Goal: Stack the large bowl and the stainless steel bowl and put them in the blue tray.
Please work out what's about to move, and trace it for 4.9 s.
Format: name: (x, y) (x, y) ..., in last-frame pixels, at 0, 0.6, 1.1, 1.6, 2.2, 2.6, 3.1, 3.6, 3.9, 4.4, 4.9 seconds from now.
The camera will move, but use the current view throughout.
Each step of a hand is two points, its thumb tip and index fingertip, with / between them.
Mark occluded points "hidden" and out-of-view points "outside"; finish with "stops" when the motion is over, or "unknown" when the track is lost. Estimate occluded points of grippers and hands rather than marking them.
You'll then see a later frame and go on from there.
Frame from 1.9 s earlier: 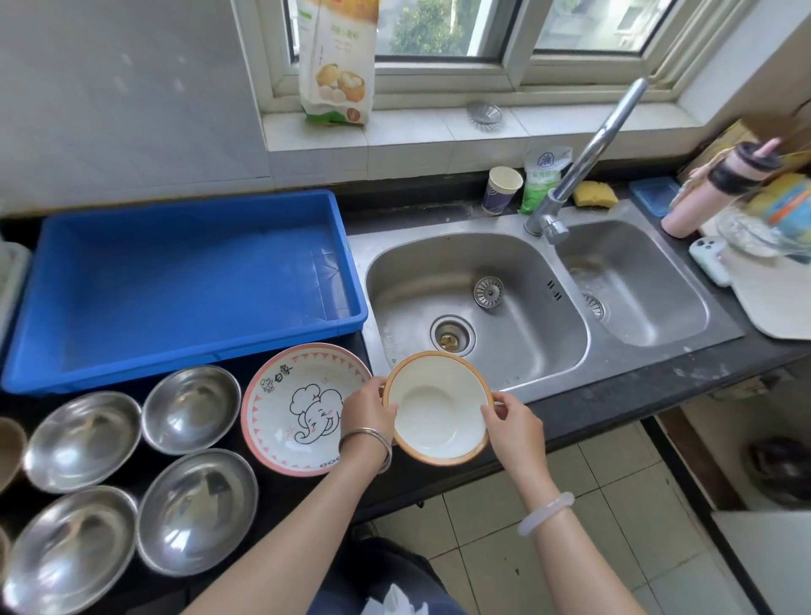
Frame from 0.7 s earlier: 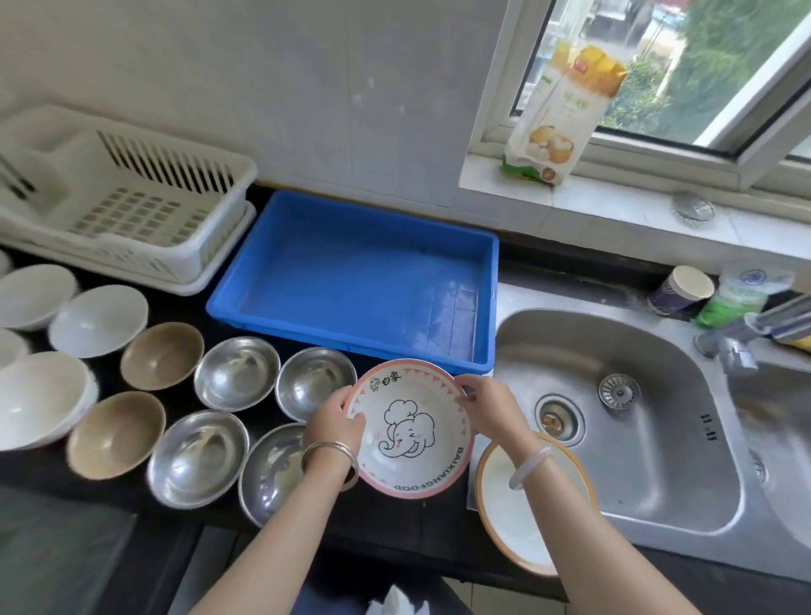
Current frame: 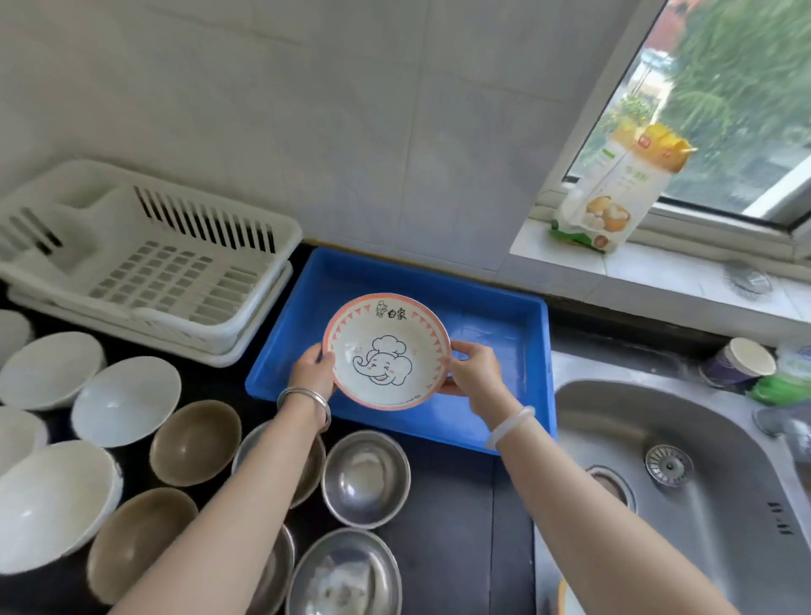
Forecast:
pink-rimmed elephant bowl: (387, 351) (358, 332) (351, 314) (348, 302) (349, 325) stops
orange-rimmed large bowl: (566, 600) (566, 600) (566, 600) (566, 600) (566, 600) (566, 600) outside (570, 521) (480, 410) (371, 295) (353, 295)
left hand: (332, 356)/(342, 348) (312, 336)/(322, 326) (315, 333)/(318, 334) (314, 324)/(318, 321) (351, 355)/(354, 354) (509, 470)/(509, 457) (575, 591)/(580, 549) (521, 483)/(515, 477) (422, 393)/(424, 396) (325, 292)/(325, 292) (310, 292)/(314, 291)
right hand: (440, 362)/(441, 346) (403, 342)/(408, 334) (393, 335)/(387, 332) (386, 324)/(385, 325) (418, 338)/(411, 339) (561, 480)/(550, 469) outside (628, 547)/(622, 517) (532, 412)/(524, 405) (417, 299)/(407, 295) (398, 301)/(391, 305)

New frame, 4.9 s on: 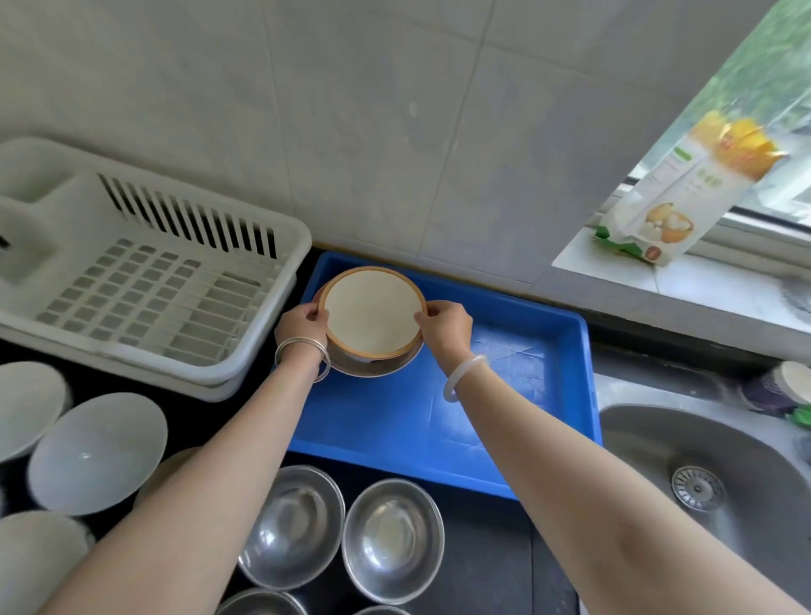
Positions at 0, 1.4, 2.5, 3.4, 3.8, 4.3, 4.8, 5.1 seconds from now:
stainless steel bowl: (393, 540) (395, 538) (443, 603) (426, 588) (462, 499) (480, 389) (468, 366) (468, 350)
stainless steel bowl: (380, 611) outside (409, 610) outside (455, 555) (474, 430) (464, 405) (464, 387)
left hand: (321, 310)/(324, 307) outside/(349, 582) (368, 577)/(371, 559) (377, 582)/(376, 550) (405, 482)/(408, 463) (441, 378)/(441, 371) (432, 369)/(430, 366) (439, 356)/(438, 354)
right hand: (424, 321)/(415, 324) (441, 538)/(440, 517) (495, 585)/(487, 590) (470, 578)/(473, 564) (507, 490)/(506, 490) (512, 383)/(510, 384) (500, 364)/(498, 366) (500, 349)/(496, 353)

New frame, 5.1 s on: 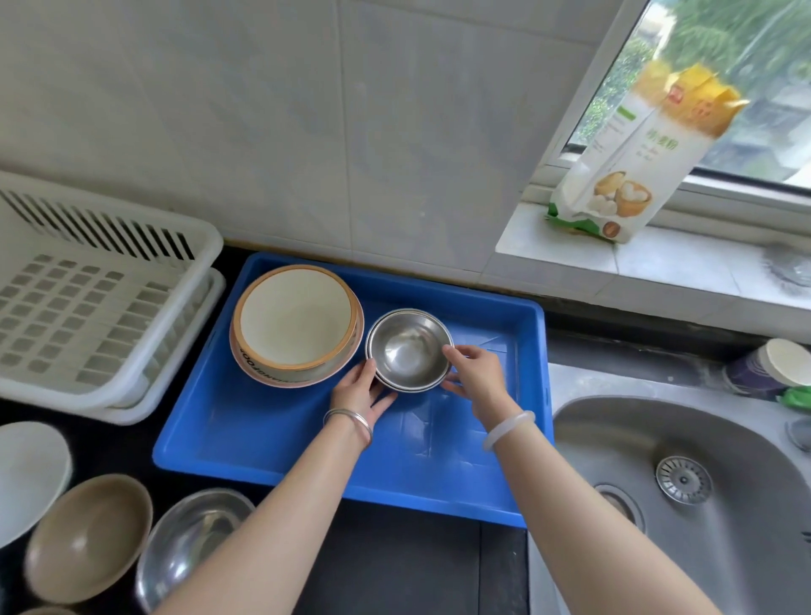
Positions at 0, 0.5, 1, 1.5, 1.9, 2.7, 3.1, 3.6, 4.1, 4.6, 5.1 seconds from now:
stainless steel bowl: (409, 350) (407, 327) (404, 351) stops
stainless steel bowl: (409, 389) (407, 365) (405, 372) stops
stainless steel bowl: (190, 543) (190, 543) (190, 543) (190, 543) (205, 550) outside outside outside (417, 439) (461, 354) (414, 323)
stainless steel bowl: outside outside outside outside outside outside outside outside (426, 479) (460, 396) (415, 358)
left hand: (375, 359)/(379, 356) (374, 341)/(375, 338) (369, 372)/(363, 366) (257, 575)/(251, 536) outside outside outside outside (372, 452)/(369, 425) (420, 368)/(422, 348) (383, 344)/(386, 352)
right hand: (446, 346)/(446, 350) (442, 328)/(443, 332) (460, 351)/(453, 355) (323, 524)/(315, 525) (243, 555)/(244, 536) outside outside (282, 600)/(279, 587) (458, 446)/(449, 441) (495, 376)/(486, 369) (452, 332)/(440, 344)

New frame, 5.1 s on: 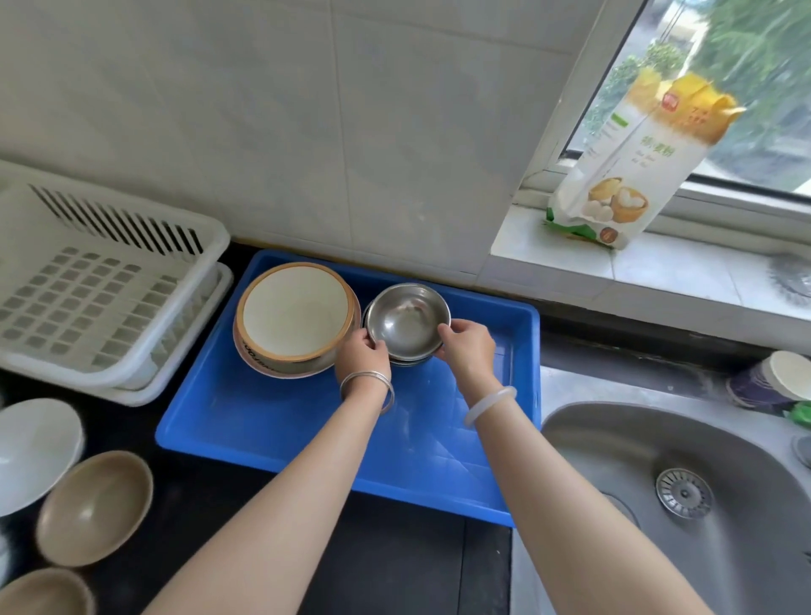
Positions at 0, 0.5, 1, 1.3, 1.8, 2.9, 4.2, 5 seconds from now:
small tan bowl: (95, 507) (95, 507) (95, 507) (95, 507) (97, 507) outside (468, 397) (479, 339)
small tan bowl: (46, 593) (46, 593) (46, 593) (46, 593) (66, 610) outside (466, 430) (474, 371)
left hand: (377, 340)/(380, 348) (384, 351)/(367, 334) (346, 387)/(342, 368) (204, 523)/(206, 489) outside outside (436, 402)/(439, 392) (455, 352)/(461, 348)
right hand: (445, 331)/(432, 342) (431, 328)/(427, 320) (427, 361)/(417, 362) (296, 469)/(283, 479) (143, 504)/(160, 477) (100, 584)/(105, 558) (482, 433)/(472, 427) (497, 366)/(490, 360)

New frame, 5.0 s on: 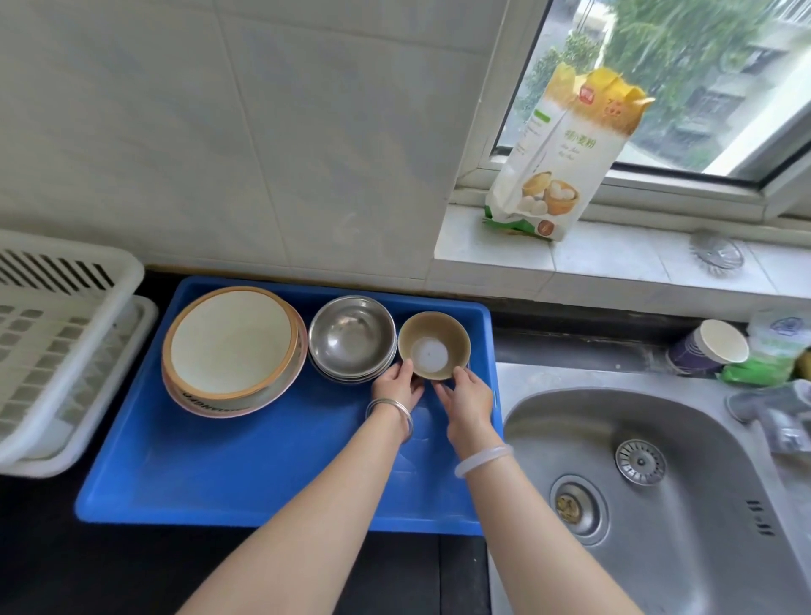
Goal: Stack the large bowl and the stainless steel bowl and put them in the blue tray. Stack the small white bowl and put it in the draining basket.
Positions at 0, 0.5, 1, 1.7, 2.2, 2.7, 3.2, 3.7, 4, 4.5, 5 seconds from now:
left hand: (410, 362)/(416, 356) (408, 374)/(406, 369) (234, 489)/(235, 462) outside outside outside outside outside outside outside outside
right hand: (454, 370)/(448, 364) (455, 373)/(452, 370) (305, 465)/(285, 475) outside outside outside outside outside outside outside outside

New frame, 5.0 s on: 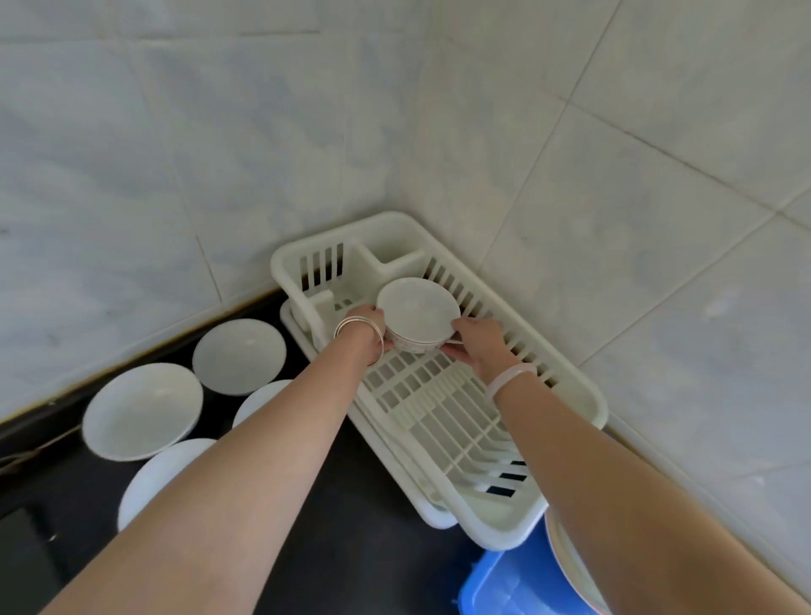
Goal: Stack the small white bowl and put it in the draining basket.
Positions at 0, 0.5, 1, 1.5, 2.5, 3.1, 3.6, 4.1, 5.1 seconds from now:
small white bowl: (258, 402) (258, 402) (258, 402) (258, 402) (219, 458) (185, 491) (205, 483) (412, 359) (493, 385)
small white bowl: (157, 478) (157, 478) (157, 478) (157, 478) (180, 508) (200, 541) (212, 541) (413, 413) (486, 423)
left hand: (381, 315)/(384, 309) (385, 318)/(389, 311) (375, 316)/(378, 316) (226, 475)/(222, 441) (118, 528)/(138, 501) (141, 527)/(139, 498) (150, 517)/(152, 480) (363, 371)/(370, 345) (462, 392)/(462, 375)
right hand: (450, 325)/(446, 325) (452, 310)/(447, 324) (464, 314)/(447, 323) (338, 437)/(323, 449) (270, 456)/(261, 464) (237, 477)/(238, 476) (250, 460)/(249, 457) (462, 338)/(454, 359) (513, 365)/(516, 373)

